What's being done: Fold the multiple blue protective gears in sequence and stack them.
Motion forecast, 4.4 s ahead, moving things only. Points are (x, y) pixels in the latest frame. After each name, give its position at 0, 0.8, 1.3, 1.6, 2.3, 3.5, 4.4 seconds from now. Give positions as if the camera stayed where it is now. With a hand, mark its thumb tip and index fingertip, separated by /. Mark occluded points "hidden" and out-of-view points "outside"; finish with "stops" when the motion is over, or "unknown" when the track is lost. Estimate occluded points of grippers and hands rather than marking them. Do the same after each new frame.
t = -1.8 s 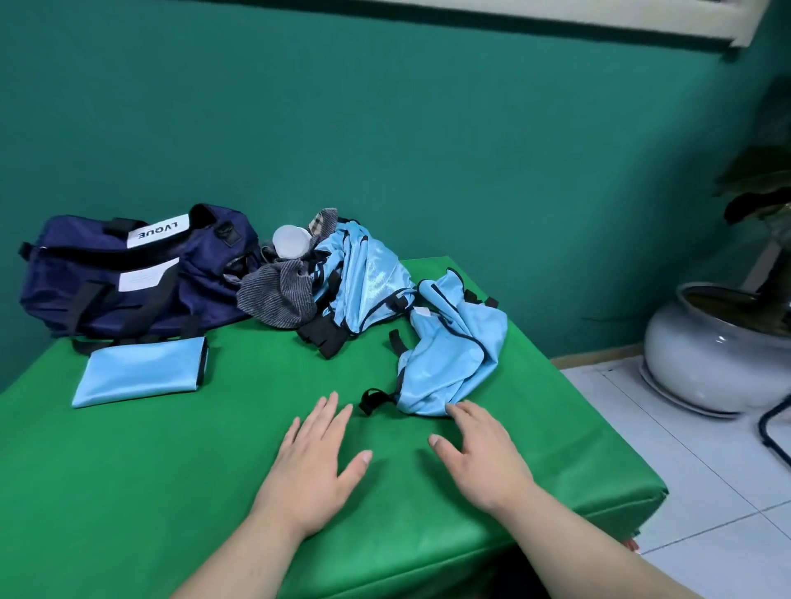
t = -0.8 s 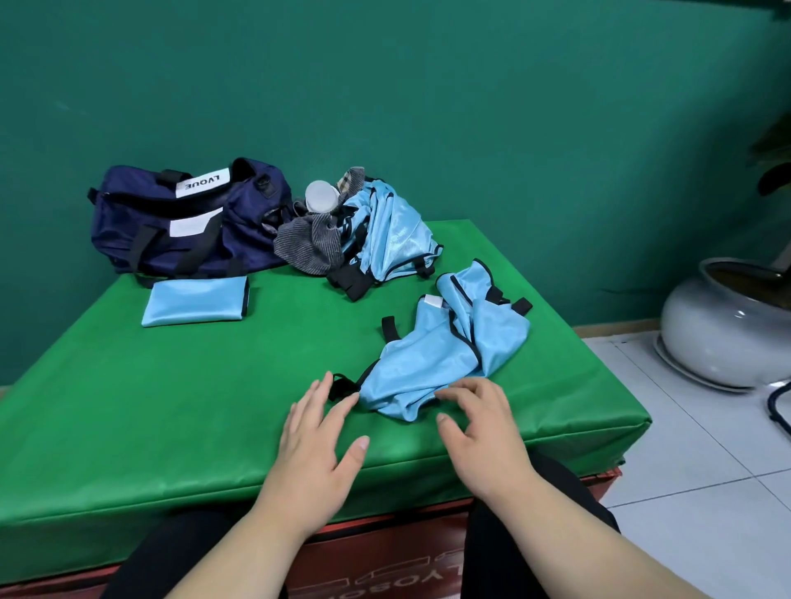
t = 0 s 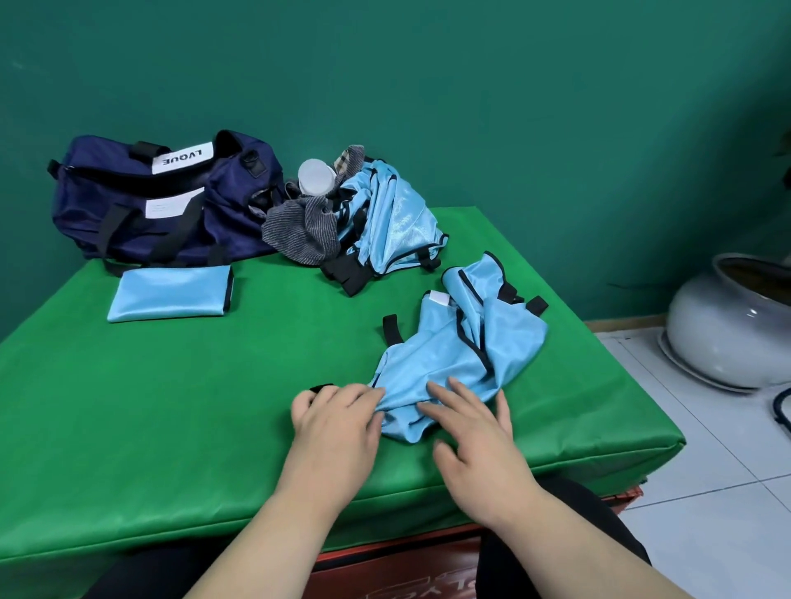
light blue sports bib with black trim: (454, 352) (406, 368) (411, 375) (406, 376) (406, 376) (403, 368) (366, 378)
left hand: (378, 416)/(382, 399) (358, 467)/(365, 428) (375, 448)/(365, 416) (398, 459)/(394, 421) (345, 322)/(339, 336) (425, 438)/(408, 409) (422, 447)/(414, 400)
right hand: (440, 440)/(415, 399) (442, 449)/(429, 402) (448, 447)/(435, 416) (465, 415)/(457, 379) (459, 411)/(456, 390) (488, 416)/(475, 394) (466, 446)/(449, 406)

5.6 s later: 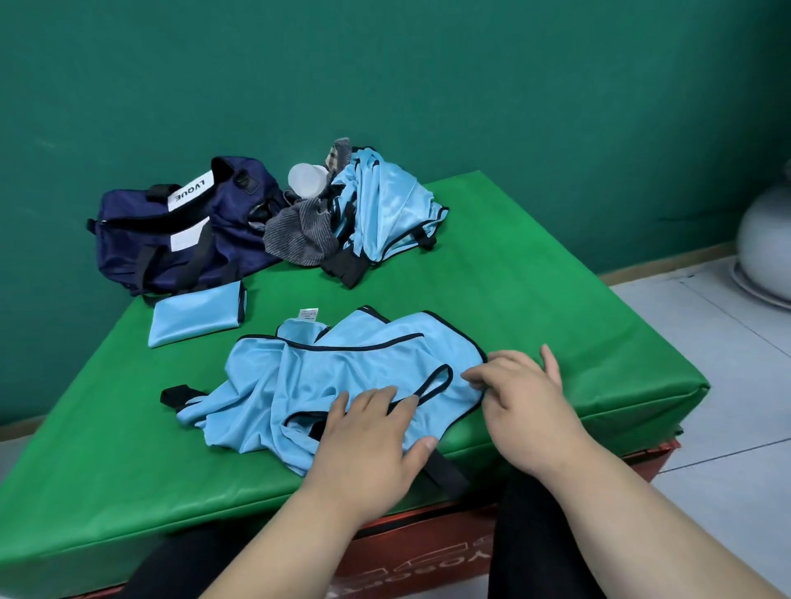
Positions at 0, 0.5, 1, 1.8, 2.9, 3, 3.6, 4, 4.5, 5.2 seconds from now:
light blue sports bib with black trim: (344, 383) (340, 382) (336, 381) (323, 394) (293, 397) (291, 396) (293, 398) (295, 398) (299, 396) (260, 477)
left hand: (432, 433)/(416, 388) (502, 381)/(467, 368) (474, 356)/(469, 359) (390, 449)/(397, 432) (363, 447)/(354, 447) (365, 450)/(354, 447) (371, 450)/(361, 451) (369, 445)/(351, 455) (361, 438)/(364, 447) (271, 364)/(279, 367)
right hand: (495, 394)/(462, 380) (524, 378)/(498, 355) (519, 375)/(498, 359) (413, 434)/(406, 420) (385, 423)/(376, 413) (384, 422)/(377, 414) (379, 432)/(378, 421) (378, 432)/(378, 420) (386, 432)/(383, 422) (323, 380)/(330, 358)

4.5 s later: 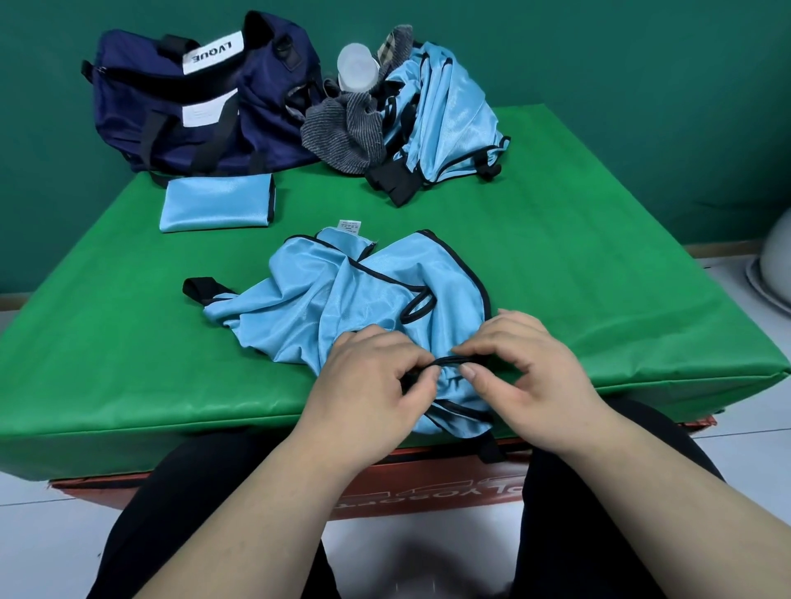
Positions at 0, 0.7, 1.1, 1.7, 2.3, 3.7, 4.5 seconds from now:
light blue sports bib with black trim: (365, 309) (376, 388) hidden hidden hidden hidden (545, 201)
left hand: (440, 365)/(433, 376) (407, 250)/(406, 259) unknown
right hand: (460, 364)/(454, 352) (476, 282)/(475, 258) unknown

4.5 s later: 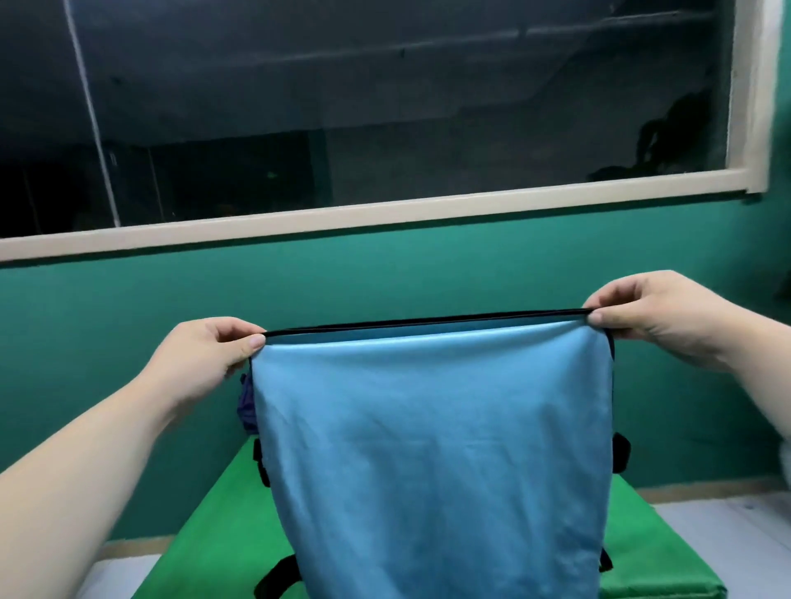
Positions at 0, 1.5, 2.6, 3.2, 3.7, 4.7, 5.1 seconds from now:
light blue sports bib with black trim: (439, 475) (438, 533) (450, 555) (445, 547) (455, 535) (443, 536) (443, 534)
left hand: (263, 339)/(265, 339) (271, 484)/(275, 486) (349, 459)/(347, 459) (343, 497)/(346, 499) (311, 541)/(321, 528) (309, 533)/(310, 529) (285, 532)/(284, 538)
right hand: (588, 320)/(585, 317) (595, 464)/(591, 445) (514, 450)/(512, 449) (476, 473)/(473, 470) (357, 536)/(359, 528) (330, 559)/(338, 517) (326, 562)/(333, 522)

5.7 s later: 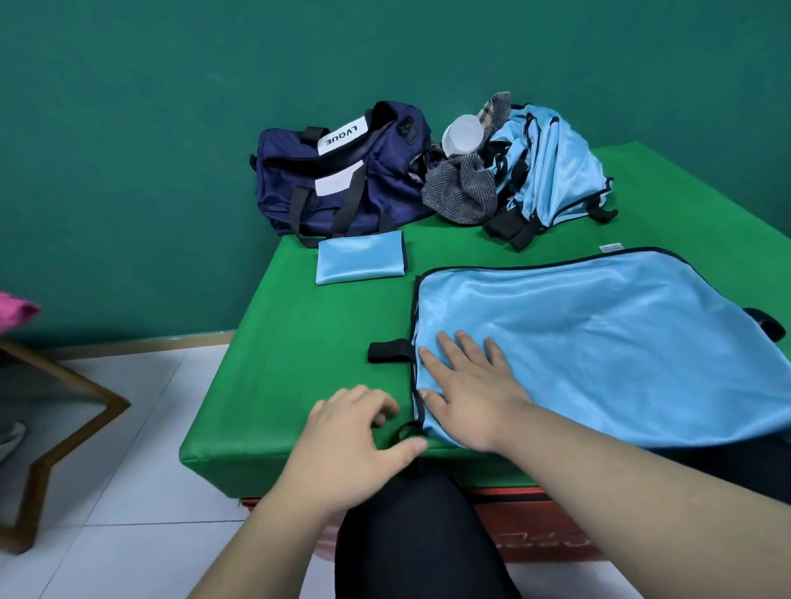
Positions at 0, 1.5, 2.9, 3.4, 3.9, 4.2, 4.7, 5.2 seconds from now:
light blue sports bib with black trim: (587, 350) (579, 350) (586, 351) (586, 351) (589, 346) (593, 346) (610, 347) (606, 356)
left hand: (423, 444)/(402, 419) (370, 411)/(373, 356) (569, 380)/(562, 334) (735, 333)/(712, 293) (738, 346)/(714, 308) (772, 361)/(722, 312) outside/(749, 324) outside/(747, 330)
right hand: (421, 387)/(423, 342) (402, 415)/(409, 347) (689, 345)/(671, 324) (780, 321)/(763, 304) (776, 321)/outside (783, 325)/outside outside outside

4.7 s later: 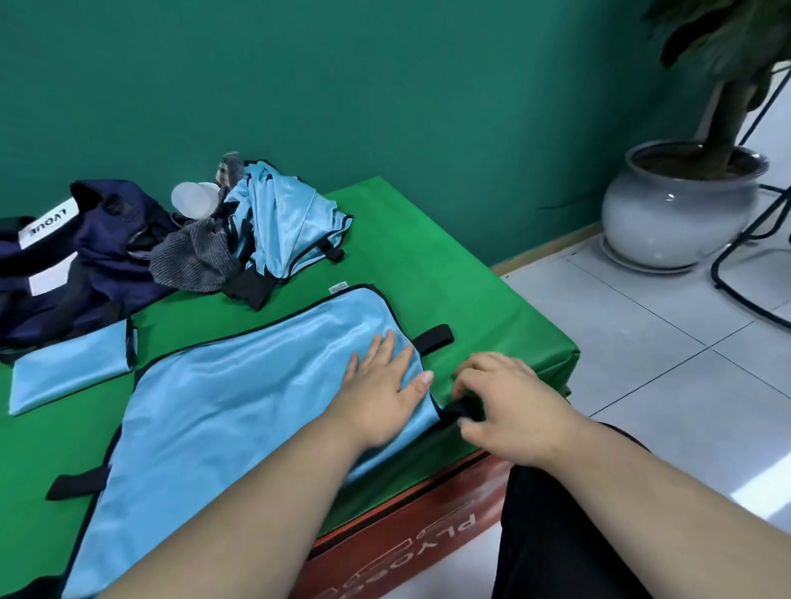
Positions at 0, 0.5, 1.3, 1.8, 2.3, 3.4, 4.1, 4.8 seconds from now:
light blue sports bib with black trim: (260, 414) (248, 428) (247, 435) (248, 431) (248, 431) (251, 431) (250, 430) (253, 436)
left hand: (425, 372)/(410, 338) (427, 377)/(412, 343) (436, 383)/(409, 340) (394, 371)/(384, 338) (220, 549)/(234, 521) (89, 596)/(79, 580) (85, 591)/(72, 588) outside/(70, 598)
right hand: (454, 418)/(450, 393) (498, 388)/(478, 394) (507, 399)/(487, 412) (476, 420)/(447, 389) (431, 457)/(412, 430) (446, 420)/(430, 410) (445, 416)/(437, 411) (448, 420)/(438, 417)

